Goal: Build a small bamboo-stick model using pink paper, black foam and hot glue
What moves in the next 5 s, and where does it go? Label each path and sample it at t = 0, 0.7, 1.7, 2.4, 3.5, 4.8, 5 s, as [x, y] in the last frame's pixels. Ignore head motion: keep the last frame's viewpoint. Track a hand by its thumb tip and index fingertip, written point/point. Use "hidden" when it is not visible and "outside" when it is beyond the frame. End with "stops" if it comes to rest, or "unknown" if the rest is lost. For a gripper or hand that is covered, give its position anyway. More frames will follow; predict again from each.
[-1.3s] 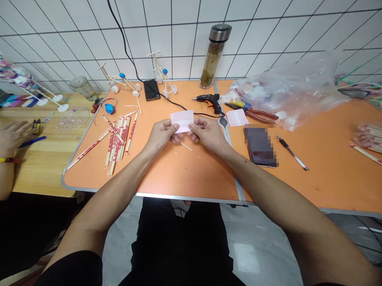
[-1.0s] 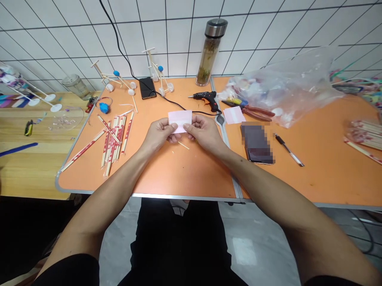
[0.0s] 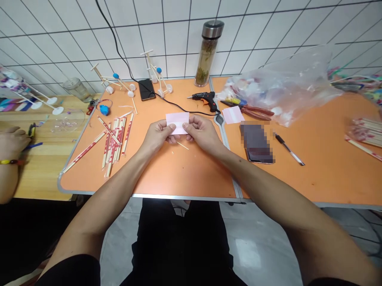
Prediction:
left hand: [182, 123]/[177, 131] [182, 126]/[178, 131] [182, 126]/[176, 130] [180, 124]/[174, 130] [175, 121]/[169, 128] [176, 124]/[169, 127] [174, 121]/[168, 124]
right hand: [177, 124]/[184, 127] [178, 126]/[182, 127] [178, 125]/[187, 129] [179, 125]/[187, 128] [184, 116]/[190, 127] [182, 127]/[184, 127] [181, 130]/[182, 128]

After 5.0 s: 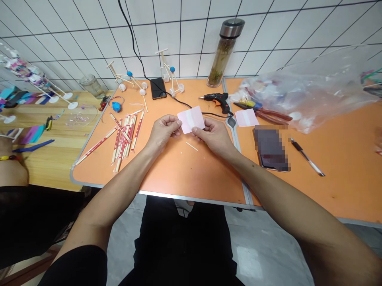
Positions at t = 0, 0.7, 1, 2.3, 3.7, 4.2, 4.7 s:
pink paper square: [191, 119] [193, 120] [194, 122] [191, 124] [189, 118] [179, 112] [179, 111]
left hand: [185, 121]/[179, 124] [190, 126]/[183, 129] [190, 128]/[183, 129] [191, 128]/[182, 132] [187, 121]/[179, 128] [179, 111]/[172, 122] [179, 111]/[171, 122]
right hand: [192, 130]/[193, 128] [192, 127]/[194, 128] [192, 129]/[194, 129] [186, 132]/[191, 131] [187, 126]/[189, 124] [186, 150]/[181, 151] [182, 150]/[181, 152]

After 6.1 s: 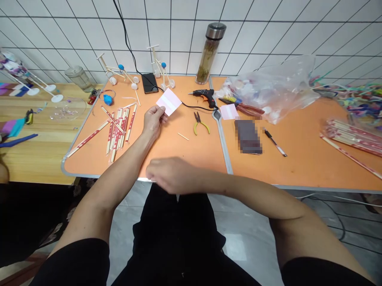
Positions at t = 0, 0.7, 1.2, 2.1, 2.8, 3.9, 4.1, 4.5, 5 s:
pink paper square: [169, 102] [172, 104] [176, 108] [184, 110] [188, 111] [172, 104] [172, 105] [181, 112] [185, 115]
short bamboo stick: [183, 136] [183, 135] [182, 122] hidden hidden hidden hidden [183, 132] [183, 132]
left hand: [168, 102]/[163, 113] [171, 104]/[165, 115] [175, 111]/[171, 120] [184, 115]/[176, 122] [179, 110]/[173, 115] [169, 112]/[164, 117] [170, 112]/[164, 117] [178, 118]/[173, 122] [182, 119]/[177, 124]
right hand: [156, 177]/[153, 182] [186, 134]/[188, 138] [187, 125]/[183, 124] [181, 119]/[186, 123] [183, 120]/[189, 125] [181, 132]/[180, 133] [184, 128]/[182, 130] [195, 108]/[194, 110] [190, 115]/[192, 119]

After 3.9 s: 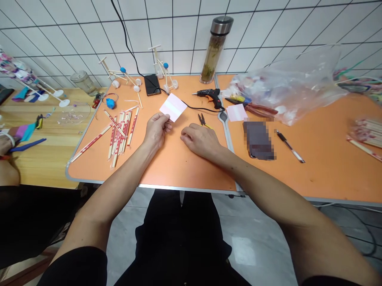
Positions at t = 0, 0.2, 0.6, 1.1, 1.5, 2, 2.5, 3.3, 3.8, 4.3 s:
pink paper square: [173, 107] [173, 108] [183, 115] [187, 118] [187, 118] [186, 118] [188, 112] [187, 116] stops
left hand: [170, 115]/[165, 120] [171, 115]/[166, 120] [180, 121]/[175, 125] [184, 123]/[178, 127] [184, 123]/[179, 128] [182, 123]/[179, 127] [180, 122]/[176, 124] [179, 121]/[176, 123] [180, 126]/[182, 117] [182, 124]/[181, 120]
right hand: [183, 136]/[183, 137] [187, 131]/[185, 133] [197, 110]/[197, 113] [192, 118]/[195, 122] [192, 118]/[195, 123] [190, 119]/[191, 123] [193, 112]/[195, 117] [192, 116]/[194, 119] [194, 115]/[193, 118] [193, 116]/[192, 118]

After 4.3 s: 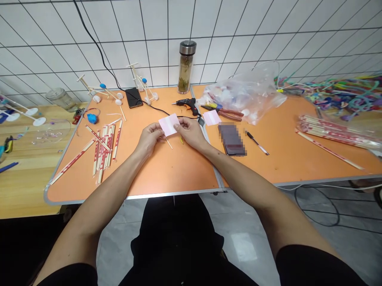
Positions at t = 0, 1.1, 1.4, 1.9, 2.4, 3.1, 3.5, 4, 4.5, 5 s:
pink paper square: [169, 125] [166, 121] [166, 120] [168, 125] [169, 128] [176, 138] [174, 136] [172, 137] [173, 137] [174, 133]
left hand: [165, 133]/[164, 129] [165, 126]/[160, 131] [164, 125]/[160, 130] [167, 128]/[162, 133] [162, 124]/[160, 130] [171, 130]/[168, 135] [167, 130]/[166, 135] [167, 130]/[166, 134] [166, 129]/[164, 134] [166, 122]/[163, 130]
right hand: [174, 125]/[174, 126] [171, 125]/[174, 127] [169, 124]/[175, 126] [168, 126]/[172, 128] [169, 130]/[172, 131] [170, 131]/[170, 125] [171, 128]/[172, 122] [170, 132]/[170, 124] [172, 132]/[171, 124] [172, 128]/[173, 121]

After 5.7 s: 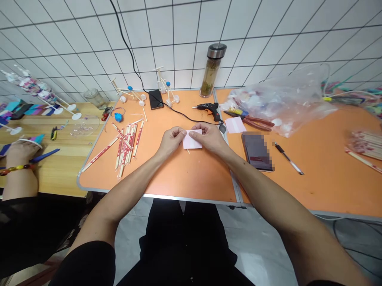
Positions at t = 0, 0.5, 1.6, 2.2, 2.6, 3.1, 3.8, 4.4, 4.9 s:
pink paper square: [192, 141] [193, 144] [190, 136] [191, 135] [191, 135] [191, 136] [192, 125] stops
left hand: [190, 129]/[184, 137] [193, 132]/[186, 138] [185, 131]/[182, 135] [184, 130]/[181, 134] [184, 131]/[182, 136] [187, 130]/[184, 134] [188, 130]/[183, 135] [186, 133]/[183, 136] [181, 132]/[180, 133]
right hand: [189, 134]/[192, 133] [187, 134]/[190, 135] [194, 128]/[195, 130] [195, 126]/[197, 128] [195, 126]/[197, 128] [194, 128]/[196, 130] [191, 128]/[195, 129] [193, 125]/[199, 128] [195, 125]/[200, 128]

